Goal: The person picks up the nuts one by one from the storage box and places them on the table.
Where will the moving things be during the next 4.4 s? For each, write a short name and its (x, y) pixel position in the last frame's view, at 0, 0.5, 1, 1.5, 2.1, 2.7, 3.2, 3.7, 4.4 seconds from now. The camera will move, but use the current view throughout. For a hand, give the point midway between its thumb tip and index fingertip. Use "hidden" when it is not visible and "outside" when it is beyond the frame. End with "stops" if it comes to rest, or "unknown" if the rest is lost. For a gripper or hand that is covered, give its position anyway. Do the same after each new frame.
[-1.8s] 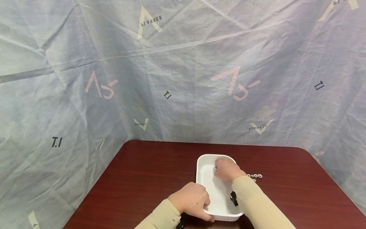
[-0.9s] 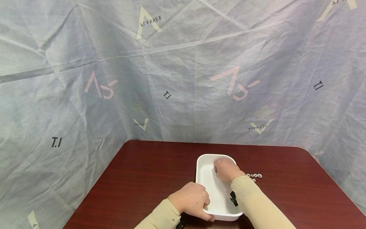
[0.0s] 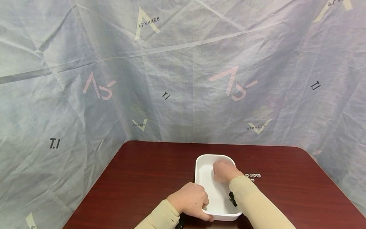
right hand: (219, 176) (219, 174) (221, 169) (230, 165) (248, 170) (258, 174) (258, 179) (258, 179) (256, 176)

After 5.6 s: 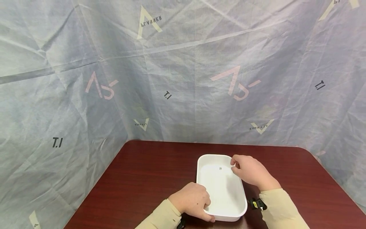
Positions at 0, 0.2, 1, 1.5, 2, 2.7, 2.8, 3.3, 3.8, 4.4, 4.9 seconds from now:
right hand: (234, 167) (230, 166) (221, 165) (220, 169) (221, 171) (222, 169) (222, 170) (222, 173) (220, 171) (223, 166) (231, 163)

